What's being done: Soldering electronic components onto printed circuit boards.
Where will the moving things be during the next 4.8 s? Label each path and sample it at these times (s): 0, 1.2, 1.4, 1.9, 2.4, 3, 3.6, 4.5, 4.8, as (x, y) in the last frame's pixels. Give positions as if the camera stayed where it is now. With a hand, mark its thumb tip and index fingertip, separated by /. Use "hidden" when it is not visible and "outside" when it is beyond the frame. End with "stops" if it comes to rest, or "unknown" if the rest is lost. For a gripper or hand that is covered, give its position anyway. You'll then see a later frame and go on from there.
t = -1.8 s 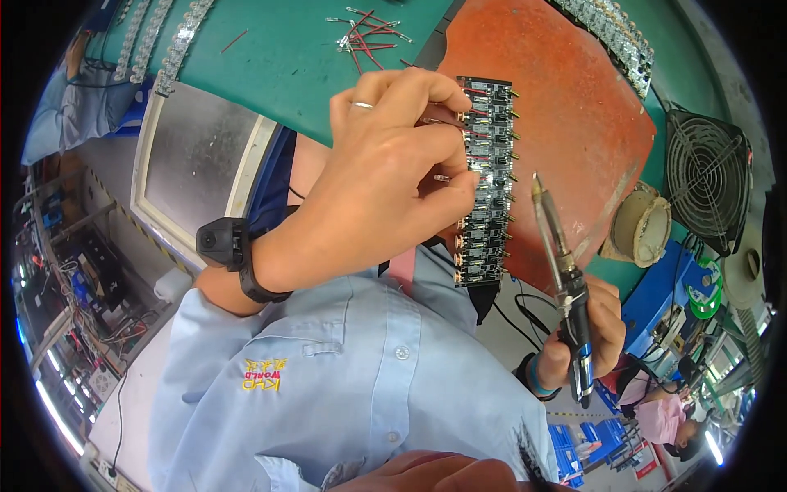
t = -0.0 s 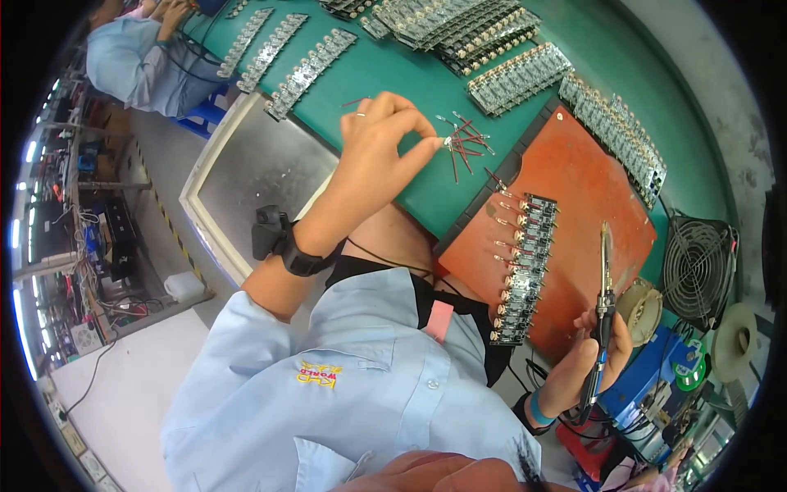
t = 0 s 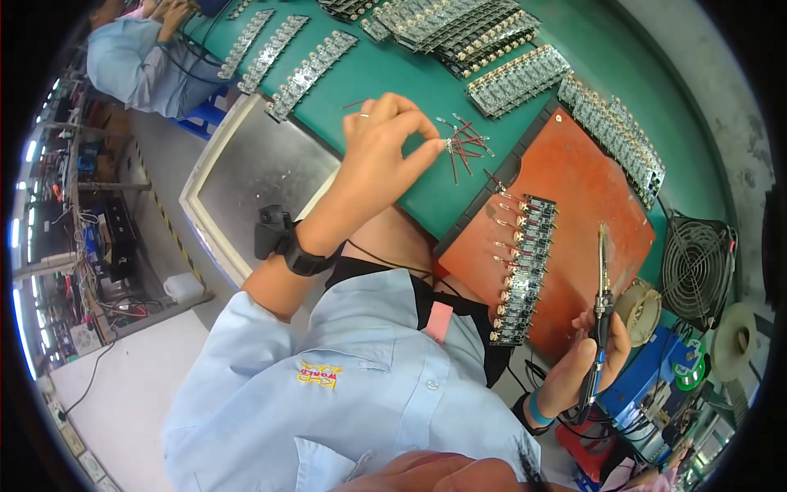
soldering iron with black and blue handle: (603, 312) (592, 327) (591, 325) (585, 306) (583, 306) (597, 322) (593, 322) (550, 362) (550, 362)
small LED with red leads: hidden hidden (442, 144) (491, 229) (533, 323) (533, 321) (528, 304) (521, 280) (521, 280)
left hand: (442, 152)/(431, 145) (465, 161)/(462, 152) (433, 142)/(429, 137) (507, 302)/(517, 303) (517, 327)/(527, 318) (509, 315)/(516, 310) (500, 292)/(504, 288) (500, 275)/(504, 273) (500, 274)/(504, 272)
right hand: (593, 345)/(614, 315) (579, 366)/(603, 309) (578, 360)/(602, 306) (558, 329)/(585, 295) (547, 324)/(582, 306) (565, 335)/(603, 314) (564, 347)/(605, 318) (527, 393)/(566, 368) (526, 391)/(565, 368)

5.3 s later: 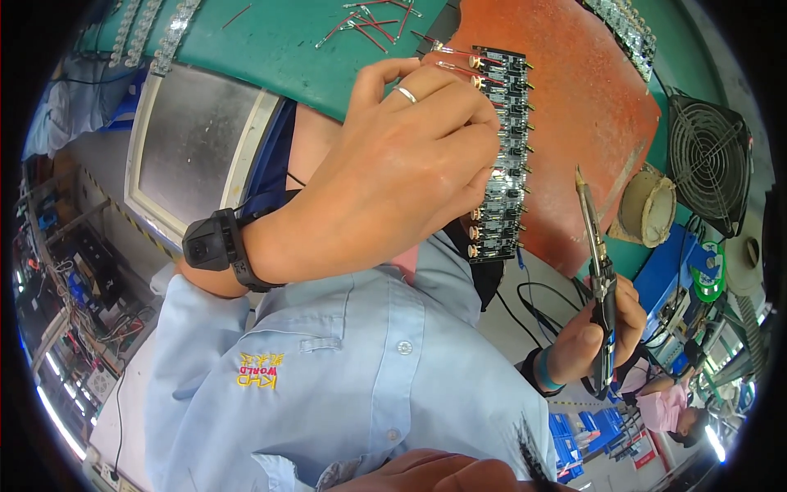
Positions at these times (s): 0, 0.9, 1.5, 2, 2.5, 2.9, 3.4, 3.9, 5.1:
soldering iron with black and blue handle: (601, 278) (556, 289) (552, 285) (633, 297) (635, 292) (556, 285) (551, 280) (561, 283) (613, 239)
small LED with red leads: (497, 169) (499, 167) (496, 167) (498, 168) (497, 168) (497, 167) (497, 167) (499, 167) (467, 166)
right hand: (592, 338)/(619, 289) (534, 328)/(578, 297) (526, 324)/(573, 290) (615, 335)/(640, 302) (623, 337)/(647, 294) (532, 332)/(575, 289) (530, 328)/(575, 284) (532, 335)/(579, 292) (609, 280)/(628, 240)

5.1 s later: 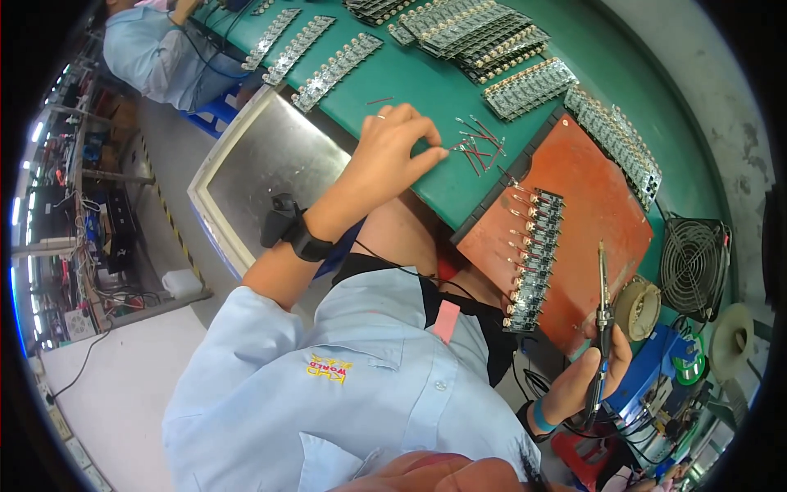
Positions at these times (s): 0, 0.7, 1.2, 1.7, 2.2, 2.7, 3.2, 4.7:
soldering iron with black and blue handle: (604, 325) (581, 311) (571, 309) (585, 308) (564, 352) (558, 351) (557, 351) (559, 366)
small LED with red leads: (456, 149) (530, 328) (524, 329) (527, 307) (527, 260) (527, 262) (526, 261) (525, 270)
left hand: (434, 149)/(428, 141) (510, 323)/(529, 316) (511, 327)/(524, 322) (512, 304)/(512, 298) (514, 263)/(514, 258) (513, 261)/(516, 255) (512, 261)/(514, 254) (520, 263)/(516, 259)
right hand: (598, 352)/(615, 327) (559, 335)/(581, 307) (538, 324)/(573, 301) (555, 338)/(589, 306) (540, 395)/(582, 361) (532, 391)/(575, 358) (532, 388)/(575, 357) (533, 406)/(573, 375)

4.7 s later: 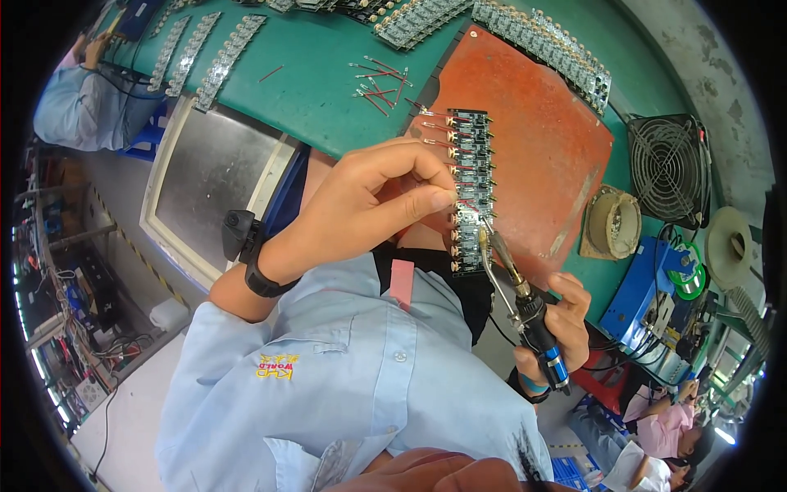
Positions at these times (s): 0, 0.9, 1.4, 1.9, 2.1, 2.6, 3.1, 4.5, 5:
soldering iron with black and blue handle: (529, 306) (530, 302) (529, 303) (528, 303) (531, 298) (537, 245) (530, 243) (579, 284) (534, 303)
small LED with red leads: (465, 204) (466, 202) (464, 202) (463, 203) (464, 202) (497, 269) (495, 269) (469, 214) (467, 214)
left hand: (444, 198)/(441, 194) (444, 200)/(442, 196) (443, 202)/(441, 196) (442, 203)/(440, 197) (442, 203)/(441, 197) (458, 265)/(479, 256) (456, 265)/(478, 258) (442, 218)/(448, 210) (443, 219)/(448, 212)
right hand: (509, 357)/(548, 314) (512, 353)/(550, 309) (511, 349)/(549, 307) (508, 349)/(546, 305) (513, 341)/(553, 299) (506, 280)/(539, 246) (500, 274)/(528, 244) (566, 330)/(597, 288) (519, 355)/(559, 316)

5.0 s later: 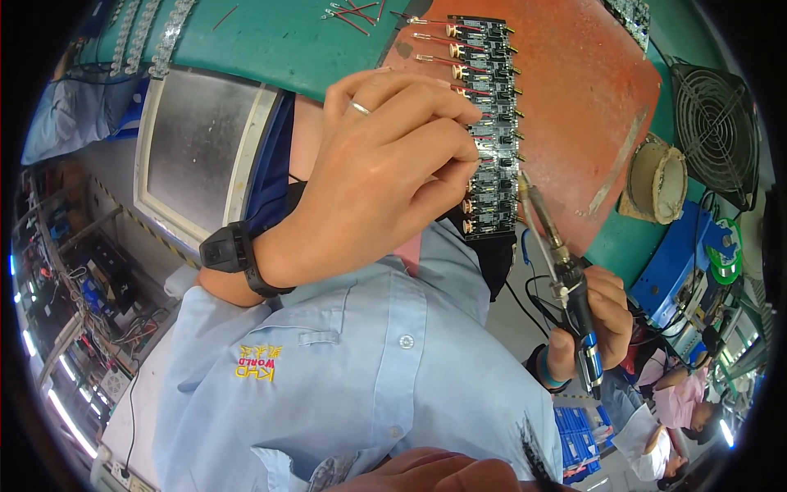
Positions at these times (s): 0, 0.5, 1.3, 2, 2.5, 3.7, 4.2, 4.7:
soldering iron with black and blue handle: (567, 277) (555, 267) (583, 275) (558, 268) (557, 268) (655, 224) (647, 229) (649, 231)
small LED with red leads: (483, 160) (484, 161) (484, 159) (484, 161) (485, 159) (447, 162) stops
left hand: (451, 163)/(456, 155) (447, 163)/(455, 157) (448, 163)/(453, 159) (448, 162)/(454, 159) (449, 164)/(455, 160) outside unknown
right hand: (543, 342)/(595, 296) (530, 320)/(579, 281) (560, 340)/(617, 295) (539, 332)/(588, 284) (535, 334)/(586, 283) (650, 288)/(662, 237) (646, 279)/(655, 234) (650, 270)/(657, 228)

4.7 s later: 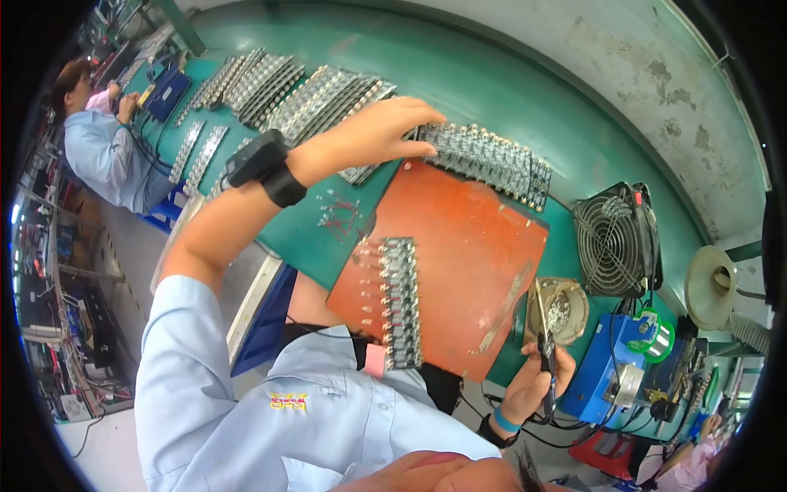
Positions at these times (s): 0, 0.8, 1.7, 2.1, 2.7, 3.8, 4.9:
soldering iron with black and blue handle: (547, 351) (532, 344) (452, 337) (474, 345) (456, 343) (451, 398) (473, 399)
small LED with red leads: hidden (339, 233) (424, 360) (428, 357) (416, 361) (418, 333) hidden
left hand: (432, 151)/(441, 120) (331, 232)/(328, 227) (396, 365)/(400, 360) (401, 359)/(401, 351) (389, 362)/(388, 356) (388, 332)/(386, 330) unknown
right hand: (549, 379)/(560, 347) (538, 377)/(549, 336) (428, 359)/(450, 326) (445, 359)/(472, 332) (434, 367)/(463, 335) (434, 431)/(471, 403) (454, 440)/(496, 407)

